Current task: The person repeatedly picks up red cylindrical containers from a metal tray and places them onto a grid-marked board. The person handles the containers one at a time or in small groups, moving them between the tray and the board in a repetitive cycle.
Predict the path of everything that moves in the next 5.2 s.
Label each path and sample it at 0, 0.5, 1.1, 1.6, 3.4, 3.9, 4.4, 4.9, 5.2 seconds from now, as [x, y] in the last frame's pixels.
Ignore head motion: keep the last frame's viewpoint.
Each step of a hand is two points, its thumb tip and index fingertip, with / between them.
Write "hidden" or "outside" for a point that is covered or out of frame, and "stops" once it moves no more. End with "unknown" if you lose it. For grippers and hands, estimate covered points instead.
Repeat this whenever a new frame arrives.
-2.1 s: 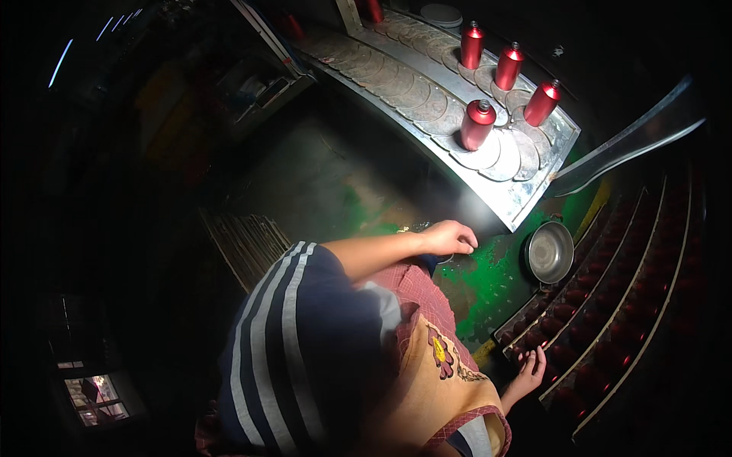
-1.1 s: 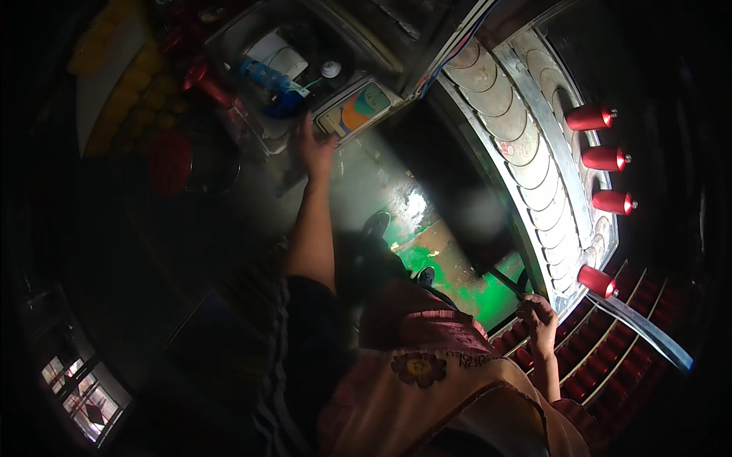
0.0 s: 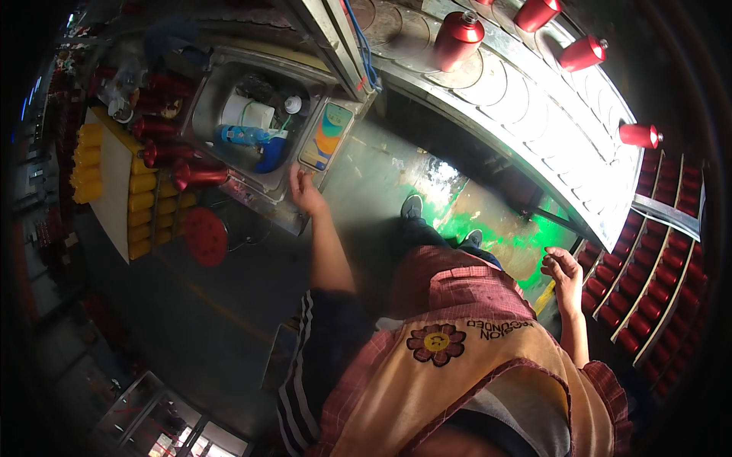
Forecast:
red metal bottle: hidden hidden hidden hidden [662, 223] [660, 203] [633, 270] [648, 129] [617, 76]
red metal bottle: hidden hidden hidden hidden [668, 281] [670, 266] [628, 301] [620, 292] [661, 174]
left hand: [305, 173]/[296, 163] [308, 167]/[295, 160] [472, 210]/[472, 204] [628, 274]/[624, 275] [660, 217]/[656, 226] [654, 201]/[655, 212] [642, 246]/[639, 243] [653, 111]/[655, 97] [612, 76]/[617, 67]
right hand: [550, 260]/[547, 252] [550, 266]/[547, 256] [579, 300]/[580, 292] [605, 355]/[608, 351] [668, 283]/[671, 273] [670, 264]/[673, 254] [630, 294]/[635, 285] [632, 294]/[633, 284] [665, 178]/[673, 171]

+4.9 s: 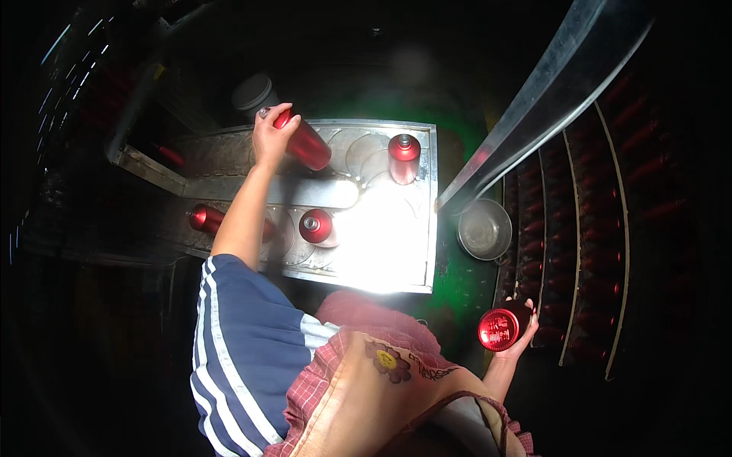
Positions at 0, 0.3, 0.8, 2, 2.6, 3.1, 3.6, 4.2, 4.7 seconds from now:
red metal bottle: [302, 139] [286, 128] [253, 129] hidden hidden hidden hidden hidden hidden
red metal bottle: [504, 326] [346, 154] [294, 131] hidden hidden hidden hidden hidden hidden
red metal bottle: hidden hidden hidden [692, 290] [688, 294] [573, 226] [543, 180] [456, 281] [295, 223]
red metal bottle: hidden hidden hidden [674, 330] [657, 347] [627, 285] [588, 213] [562, 278] [367, 246]
left hand: [299, 118]/[291, 105] [295, 129]/[294, 117] [260, 215]/[263, 209] [675, 285]/[684, 279] [666, 285]/[677, 281] [592, 200]/[589, 192] [535, 178]/[546, 194] [452, 237]/[456, 230] [302, 217]/[296, 202]
right hand: [536, 314]/[529, 299] [361, 151]/[365, 130] [305, 159]/[296, 144] [675, 327]/[682, 325] [657, 356]/[661, 361] [643, 316]/[646, 299] [596, 223]/[583, 206] [566, 260]/[557, 249] [377, 251]/[373, 237]

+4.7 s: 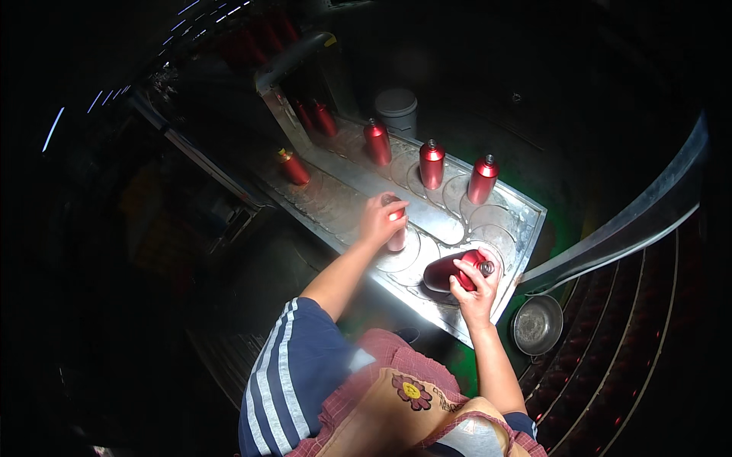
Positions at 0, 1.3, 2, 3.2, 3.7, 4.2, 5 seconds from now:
red metal bottle: [393, 223] hidden hidden hidden [403, 144] [403, 144] hidden
red metal bottle: [455, 272] hidden hidden hidden [426, 164] [426, 164] hidden
red metal bottle: hidden hidden hidden [632, 283] [548, 364] [409, 235] [529, 326]
red metal bottle: hidden hidden hidden [673, 335] [597, 382] [495, 292] [545, 319]

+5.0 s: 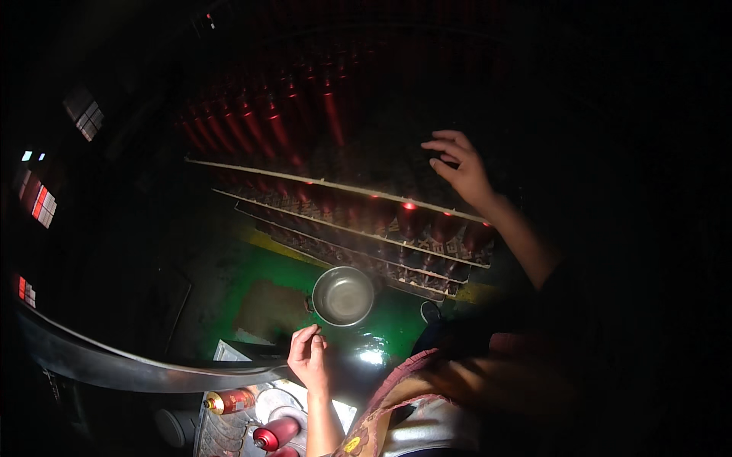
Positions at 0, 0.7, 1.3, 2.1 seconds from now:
red metal bottle: [284, 133] [307, 147] [289, 261] [260, 307]
red metal bottle: hidden [490, 77] [387, 168] [312, 200]
left hand: [316, 335]/[314, 326] [336, 108]/[328, 88] [254, 229]/[260, 222] [260, 279]/[266, 262]
right hand: [432, 167]/[425, 149] [487, 70]/[488, 57] [427, 133]/[408, 131] [314, 201]/[295, 214]

